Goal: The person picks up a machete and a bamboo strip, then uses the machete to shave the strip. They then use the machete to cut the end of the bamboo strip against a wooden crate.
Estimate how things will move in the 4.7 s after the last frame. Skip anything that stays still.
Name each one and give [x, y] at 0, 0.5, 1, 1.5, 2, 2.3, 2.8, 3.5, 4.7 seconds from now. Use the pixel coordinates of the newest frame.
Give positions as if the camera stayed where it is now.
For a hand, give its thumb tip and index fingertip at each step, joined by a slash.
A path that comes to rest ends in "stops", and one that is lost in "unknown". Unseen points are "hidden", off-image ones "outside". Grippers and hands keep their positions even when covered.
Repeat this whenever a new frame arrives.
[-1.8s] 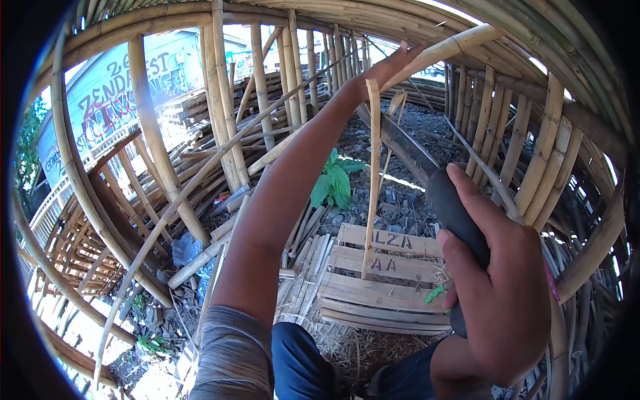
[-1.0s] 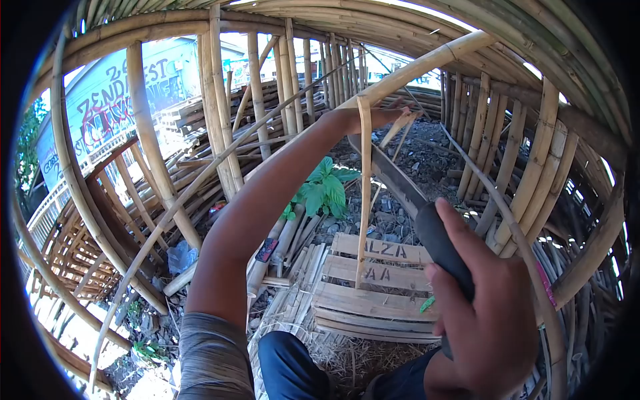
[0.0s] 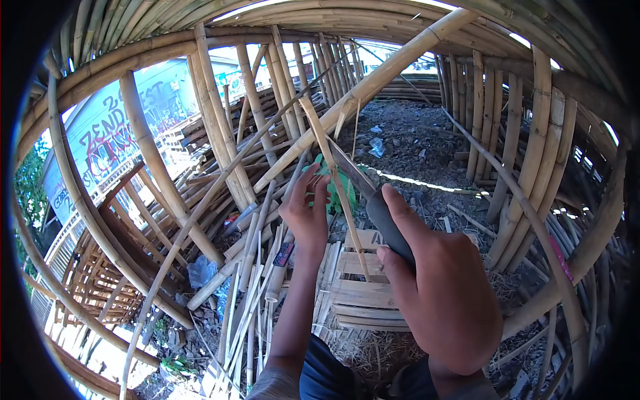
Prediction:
black-handled machete: [374, 198] [377, 197] [410, 190] [421, 191] [414, 210] [392, 221] [384, 224] [385, 236] [384, 252]
long bamboo strip: [338, 186] [343, 182] [365, 178] [375, 179] [369, 182] [354, 184] [347, 183] [351, 182] [346, 180]
left hand: [326, 181]/[315, 163] [371, 208]/[375, 198] [301, 122]/[325, 128] [394, 75]/[405, 63] [404, 92]/[417, 82] [394, 80]/[407, 70] [383, 102]/[394, 85] [381, 117]/[389, 95] [366, 141]/[372, 117]
right hand: [386, 254]/[392, 193] [391, 253]/[397, 189] [424, 244]/[426, 185] [436, 249]/[441, 186] [427, 270]/[432, 206] [400, 277]/[410, 218] [395, 278]/[401, 221] [397, 292]/[402, 237] [393, 300]/[398, 256]

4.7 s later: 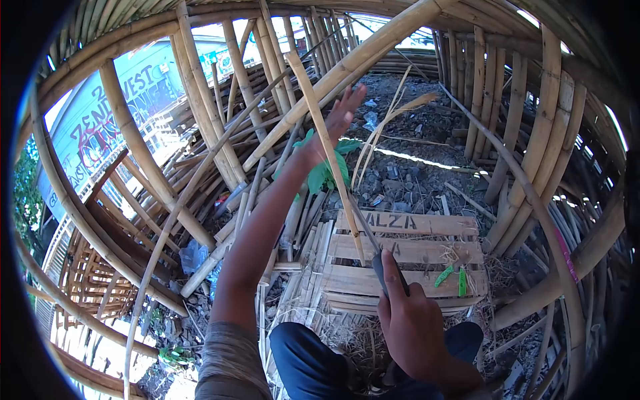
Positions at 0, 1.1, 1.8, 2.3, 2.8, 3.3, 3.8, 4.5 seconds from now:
black-handled machete: [375, 248] [385, 251] [387, 251] [387, 252] [387, 255] [388, 254] [380, 268] [379, 276]
long bamboo strip: [332, 160] [352, 151] [358, 150] [359, 150] [358, 151] [361, 147] [343, 157] [334, 168]
left hand: [355, 114]/[363, 87] [386, 148]/[395, 127] [393, 177]/[403, 157] [397, 156]/[406, 133] [393, 137]/[402, 112] [394, 153]/[404, 134] [359, 176]/[358, 156] [338, 182]/[345, 181]
right hand: [384, 303]/[392, 254] [390, 293]/[398, 256] [389, 292]/[397, 258] [389, 294]/[397, 261] [391, 295]/[398, 260] [393, 295]/[400, 261] [380, 301]/[383, 276] [378, 300]/[391, 289]

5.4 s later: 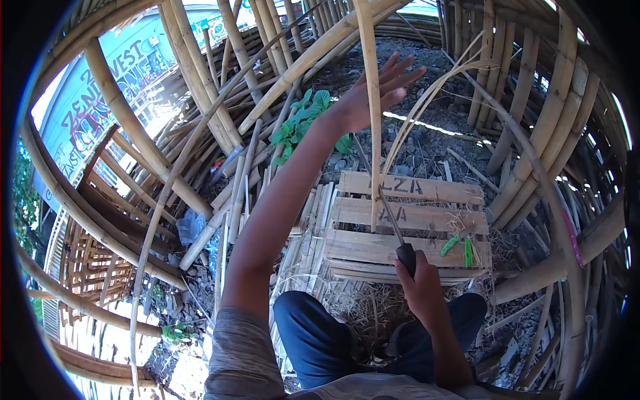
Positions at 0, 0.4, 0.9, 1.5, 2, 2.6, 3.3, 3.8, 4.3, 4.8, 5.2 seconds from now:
black-handled machete: [392, 220] [398, 225] [401, 219] [400, 218] [387, 214] [389, 226] [404, 220] [407, 222] [405, 223] [406, 219] [408, 219]
long bamboo strip: [376, 120] [386, 130] [389, 125] [384, 131] [364, 124] [364, 122] [397, 123] [393, 129] [398, 123] [392, 117] [399, 112]
left hand: [407, 97]/[420, 73] [410, 166]/[424, 143] [386, 114]/[402, 110] [377, 141]/[381, 108] [357, 107]/[371, 100] [402, 152]/[416, 131] [412, 158]/[427, 141] [417, 154]/[422, 143] [414, 127]/[415, 97] [406, 118]/[403, 84] [411, 114]/[415, 89]
right hand: [397, 263]/[407, 263] [401, 263]/[409, 264] [403, 258]/[413, 258] [403, 260]/[414, 254] [399, 260]/[410, 250] [397, 265]/[407, 259] [409, 261]/[417, 256] [409, 265]/[417, 263] [412, 268]/[415, 257] [414, 260]/[416, 251] [403, 263]/[408, 257]

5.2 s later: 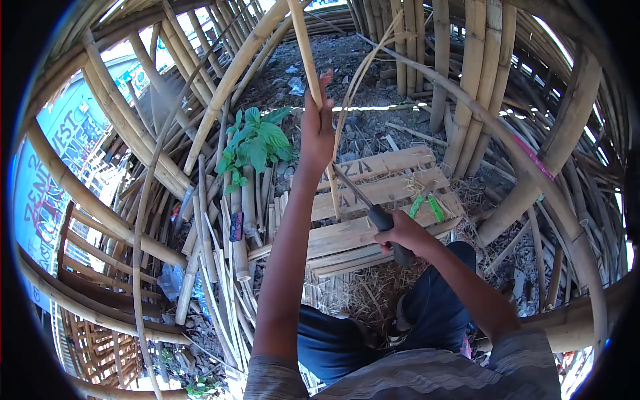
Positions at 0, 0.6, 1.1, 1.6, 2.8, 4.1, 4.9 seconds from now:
black-handled machete: [362, 196] [383, 188] [418, 194] [376, 185] [349, 206] [339, 202] [344, 203]
long bamboo strip: [317, 100] [373, 100] [365, 95] [306, 104] [297, 114] [285, 121] [282, 120]
left hand: [329, 98]/[325, 75] [382, 94]/[385, 74] [375, 94]/[375, 72] [321, 110]/[327, 106] [304, 121]/[317, 132] [291, 124]/[304, 137] [285, 120]/[297, 134]
right hand: [373, 238]/[375, 231] [393, 230]/[404, 236] [416, 219]/[421, 220] [384, 229]/[389, 236] [358, 229]/[362, 246] [350, 236]/[367, 235] [357, 220]/[355, 244]

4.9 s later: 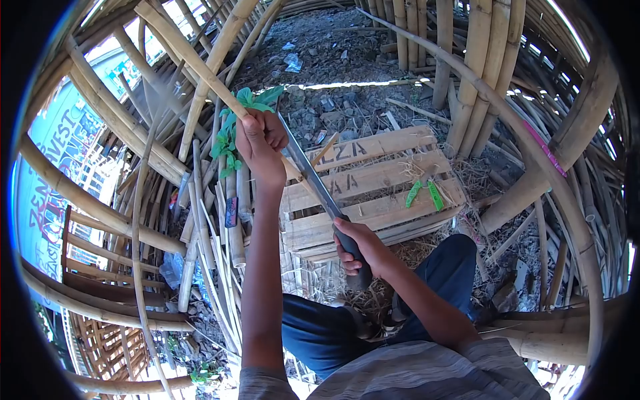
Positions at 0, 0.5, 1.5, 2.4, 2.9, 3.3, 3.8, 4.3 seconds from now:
black-handled machete: [324, 198] [333, 188] [324, 193] [358, 183] [351, 195] stops
long bamboo strip: [242, 113] [257, 100] [249, 109] [240, 112] [231, 120] [220, 131] [217, 129] [240, 109]
left hand: [244, 114]/[262, 127] [260, 97]/[278, 112] [249, 109]/[268, 121] [245, 113]/[262, 125] [235, 123]/[255, 134] [226, 135]/[245, 144] [226, 136]/[245, 145] [248, 125]/[268, 135]
right hand: [339, 218]/[338, 242] [348, 228]/[363, 226] [339, 223]/[342, 245] [362, 211]/[377, 208] [329, 182]/[332, 154] [326, 168]/[336, 138] [321, 152]/[323, 152] [338, 136]/[338, 135]

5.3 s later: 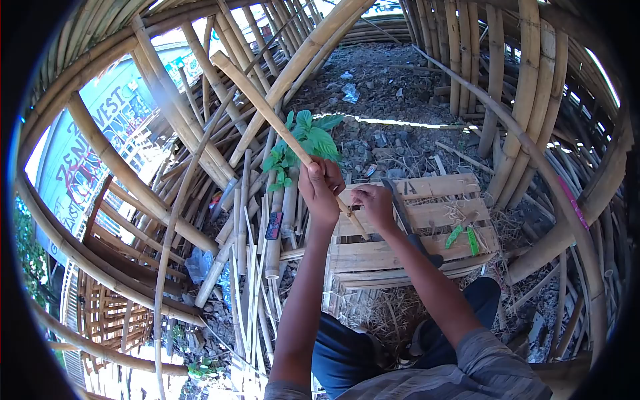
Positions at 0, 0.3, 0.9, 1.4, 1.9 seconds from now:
long bamboo strip: [298, 150] [298, 161] [281, 155] [244, 193] [223, 238]
left hand: [309, 161]/[324, 171] [313, 178]/[327, 186] [308, 186]/[293, 167] [285, 227]/[282, 217] [286, 243]/[282, 239]
right hand: [352, 190]/[349, 192] [388, 183]/[389, 188] [370, 221]/[375, 201] [337, 235]/[337, 230] [348, 276]/[349, 273]

